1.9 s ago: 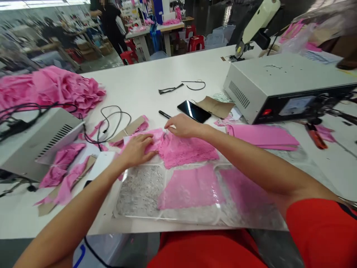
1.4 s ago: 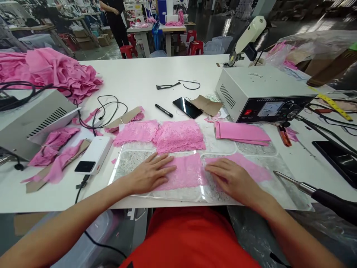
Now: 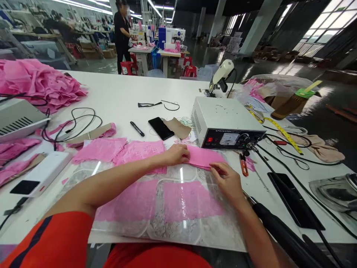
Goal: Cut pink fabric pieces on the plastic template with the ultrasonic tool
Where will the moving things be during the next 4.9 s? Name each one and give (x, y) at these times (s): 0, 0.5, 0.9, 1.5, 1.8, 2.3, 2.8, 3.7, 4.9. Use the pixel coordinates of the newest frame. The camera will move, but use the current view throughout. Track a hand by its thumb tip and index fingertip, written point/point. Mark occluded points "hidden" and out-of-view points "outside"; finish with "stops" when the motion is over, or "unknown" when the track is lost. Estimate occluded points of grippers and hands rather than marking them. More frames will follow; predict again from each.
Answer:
plain pink fabric piece: (203, 157) (204, 157) (204, 157) (193, 199) (195, 201) (195, 207) (197, 210) (196, 210) (187, 207)
left hand: (188, 161)/(187, 162) (189, 158)/(187, 161) (190, 161)/(188, 165) (175, 210)/(172, 218) (178, 211)/(173, 217) (213, 196)/(215, 193) (216, 196)/(216, 200) (214, 200)/(216, 203) (116, 203)/(115, 205)
right hand: (211, 168)/(208, 166) (211, 169)/(207, 165) (215, 168)/(210, 166) (215, 210)/(205, 206) (223, 213)/(216, 209) (224, 200)/(224, 202) (229, 206)/(226, 204) (228, 207)/(227, 212) (154, 212)/(151, 217)

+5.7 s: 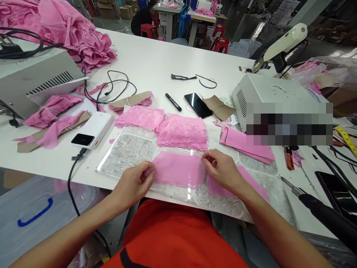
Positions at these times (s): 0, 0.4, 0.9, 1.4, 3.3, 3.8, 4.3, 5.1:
black handheld ultrasonic tool: (330, 222) (330, 222) (330, 222) (330, 222) (330, 222) (330, 222) outside outside
left hand: (152, 171)/(153, 175) (148, 171)/(149, 173) (162, 178)/(172, 169) (171, 181)/(183, 173) (225, 186)/(240, 186) (243, 191)/(257, 192) (243, 190)/(253, 190) (244, 190)/(253, 191)
right hand: (204, 159)/(202, 162) (202, 160)/(198, 155) (202, 183)/(196, 181) (215, 187)/(209, 182) (276, 204)/(274, 195) unknown

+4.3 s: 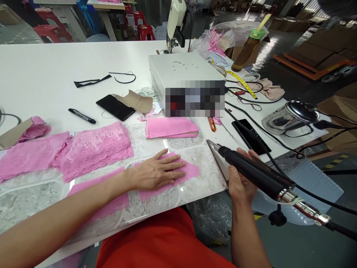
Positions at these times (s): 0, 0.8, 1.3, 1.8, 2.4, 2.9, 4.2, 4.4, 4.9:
black handheld ultrasonic tool: (258, 178) (291, 191) (287, 189) (288, 189) (272, 190) (223, 193) (192, 211) stops
left hand: (174, 182)/(185, 175) (175, 182)/(186, 175) (175, 183)/(186, 176) (175, 182)/(186, 175) (151, 187)/(166, 184) (127, 201)/(148, 197) stops

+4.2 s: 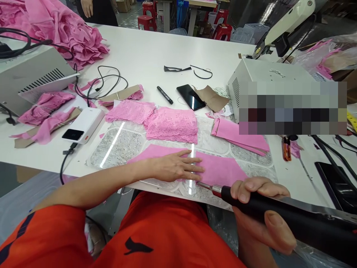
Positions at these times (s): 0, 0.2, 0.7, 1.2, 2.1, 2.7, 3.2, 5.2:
black handheld ultrasonic tool: (290, 220) (290, 219) (288, 219) (282, 219) (262, 206) (258, 205) (255, 205) hidden
left hand: (186, 175)/(201, 182) (186, 174)/(201, 183) (186, 175)/(200, 183) (180, 174)/(195, 177) unknown
right hand: (270, 212)/(264, 195) (269, 210)/(263, 195) (266, 209)/(261, 197) (272, 216)/(265, 195) (246, 201)/(243, 186) (243, 200)/(240, 185) (238, 199)/(235, 186) unknown

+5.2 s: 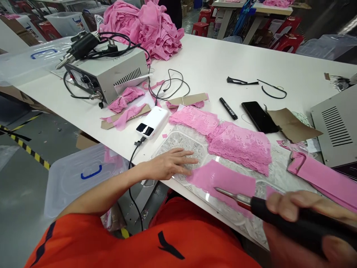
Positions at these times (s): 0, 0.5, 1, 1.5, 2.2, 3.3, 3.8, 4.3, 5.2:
black handheld ultrasonic tool: hidden (258, 204) (257, 202) (328, 195) (316, 184) (316, 181) (309, 189) (301, 185) (281, 186)
left hand: (175, 167)/(192, 175) (177, 169)/(191, 179) (177, 170)/(191, 178) (198, 178)/(209, 177) (202, 180)/(211, 173) (202, 179)/(212, 171) (186, 185)/(196, 180) (186, 187)/(196, 180) (178, 190)/(188, 185)

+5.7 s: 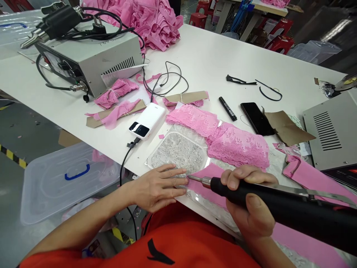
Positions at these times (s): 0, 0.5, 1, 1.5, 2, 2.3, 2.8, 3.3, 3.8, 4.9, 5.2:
black handheld ultrasonic tool: (282, 207) outside outside outside outside outside outside outside outside outside outside
left hand: (175, 199)/(187, 194) (184, 185)/(199, 182) (206, 182)/(216, 174) (206, 183)/(216, 174) (205, 181)/(216, 173) (204, 180)/(216, 173) (203, 179)/(218, 173) (203, 178)/(220, 172) (202, 178)/(222, 173) stops
right hand: (251, 193)/(251, 183) (325, 193)/(327, 187) (320, 194)/(329, 188) (315, 191)/(322, 185) (316, 189)/(321, 185) (356, 207)/outside (348, 204)/(353, 199) outside outside outside outside

